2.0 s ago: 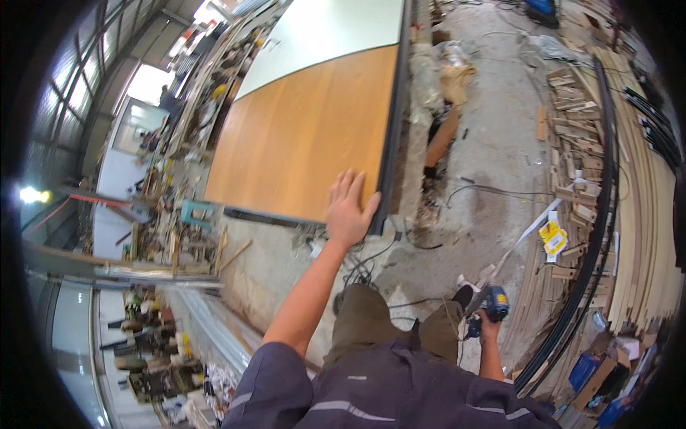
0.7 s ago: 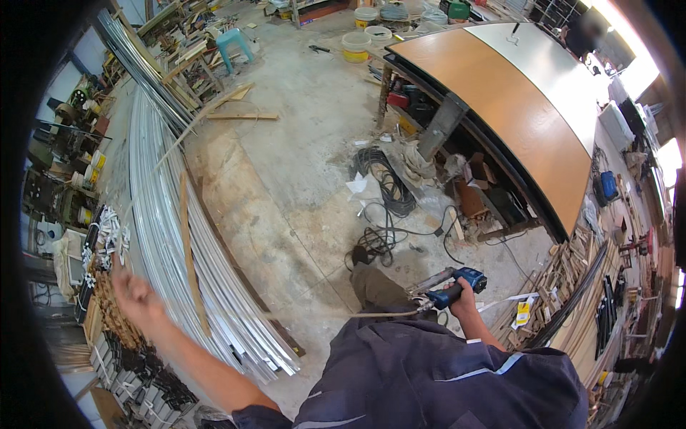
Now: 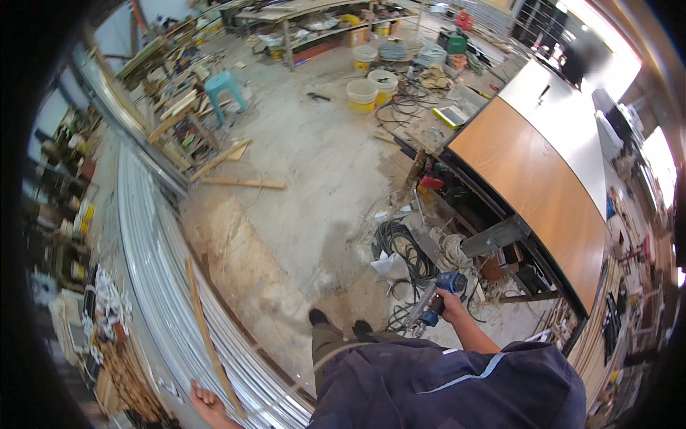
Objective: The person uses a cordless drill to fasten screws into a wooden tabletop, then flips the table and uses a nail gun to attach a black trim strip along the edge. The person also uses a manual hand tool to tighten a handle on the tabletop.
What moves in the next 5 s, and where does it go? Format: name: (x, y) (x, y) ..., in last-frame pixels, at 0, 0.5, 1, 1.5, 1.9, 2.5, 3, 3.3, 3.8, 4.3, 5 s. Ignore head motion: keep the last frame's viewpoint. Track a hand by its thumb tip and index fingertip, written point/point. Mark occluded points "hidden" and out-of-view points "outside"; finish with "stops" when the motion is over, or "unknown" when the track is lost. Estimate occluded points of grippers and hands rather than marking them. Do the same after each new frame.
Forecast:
blue pneumatic nail gun: (442, 294) (389, 274) (372, 242) (374, 143) (380, 142) (360, 113) (345, 111) stops
translucent air hose: (316, 365) (258, 244) (234, 116) (309, 109) (350, 89) (354, 92) (339, 82) hidden hidden hidden hidden
wood-grain and white tabletop: (541, 161) (541, 161) (541, 161) (541, 161) (541, 161) (541, 161) (541, 161) (541, 161) (541, 161) (541, 161) (529, 170)
left hand: (188, 386)/(190, 380) (155, 218)/(160, 217) (211, 48)/(216, 45) (314, 74)/(314, 72) (350, 77)/(346, 83) (351, 90)/(347, 91) (335, 80)/(331, 80) (339, 89)/(339, 89) (392, 136)/(395, 143) (462, 148)/(464, 155) (453, 159)/(450, 172)
right hand: (437, 291)/(435, 295) (386, 251)/(383, 254) (370, 206)/(366, 207) (374, 106)/(369, 107) (386, 102)/(382, 107) (344, 142)/(341, 147) (339, 144)/(338, 151) (336, 162)/(334, 164) (303, 200)/(302, 199) (366, 252)/(363, 253) (548, 276)/(542, 274)

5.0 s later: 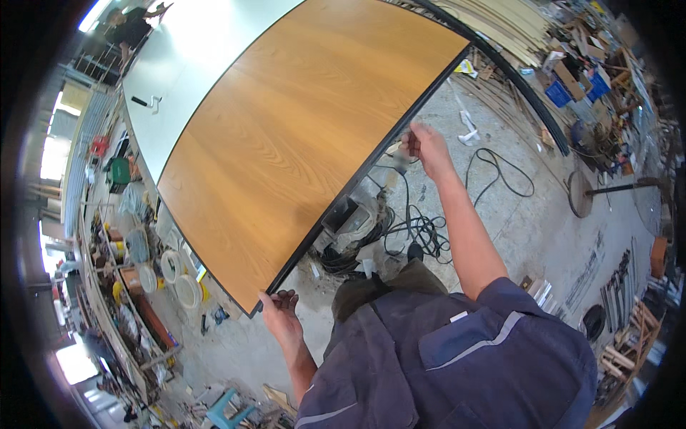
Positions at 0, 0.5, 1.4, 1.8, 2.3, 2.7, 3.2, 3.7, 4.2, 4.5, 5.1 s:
wood-grain and white tabletop: (247, 113) (260, 138) (265, 155) (254, 131) (246, 91) (219, 78) stops
left hand: (259, 294)/(276, 293) (260, 298)/(280, 298) (250, 289)/(270, 293) (227, 259)/(247, 261) (224, 260)/(243, 264) (301, 291)/(295, 297) (418, 198)/(410, 203) (479, 95)/(472, 98) (457, 40)/(452, 45) (430, 59)/(424, 66) (405, 28)/(402, 34)
right hand: (413, 124)/(408, 133) (418, 118)/(415, 127) (401, 97)/(401, 115) (367, 79)/(366, 93) (359, 82)/(357, 99) (415, 143)/(416, 151) (556, 167)/(554, 168) (525, 162)/(522, 162) (519, 98)/(519, 107) (512, 80)/(512, 85) (469, 24)/(469, 29)

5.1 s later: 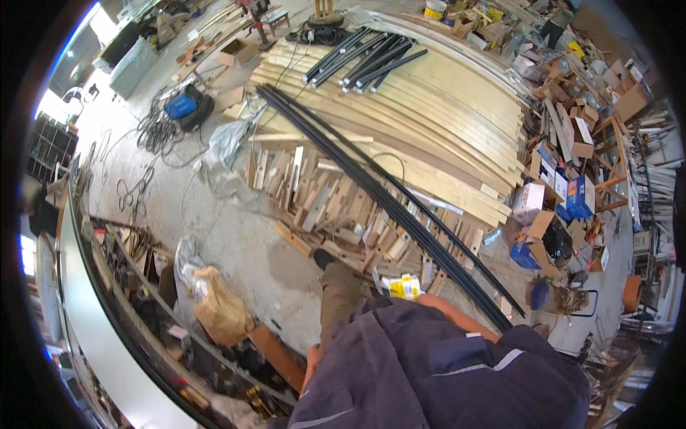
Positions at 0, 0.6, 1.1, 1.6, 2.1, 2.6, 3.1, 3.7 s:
left hand: (321, 341)/(319, 341) (269, 256)/(275, 259) (273, 277)/(278, 280) (288, 255)/(292, 260) (300, 123)/(301, 130) (322, 92)/(316, 93) (328, 96)/(322, 95) (340, 95)/(335, 93)
right hand: (412, 313)/(413, 309) (383, 238)/(382, 234) (347, 197)/(355, 198) (352, 144)/(355, 146) (361, 94)/(362, 98) (374, 86)/(377, 92) (377, 82)/(379, 90) (380, 85)/(381, 91)

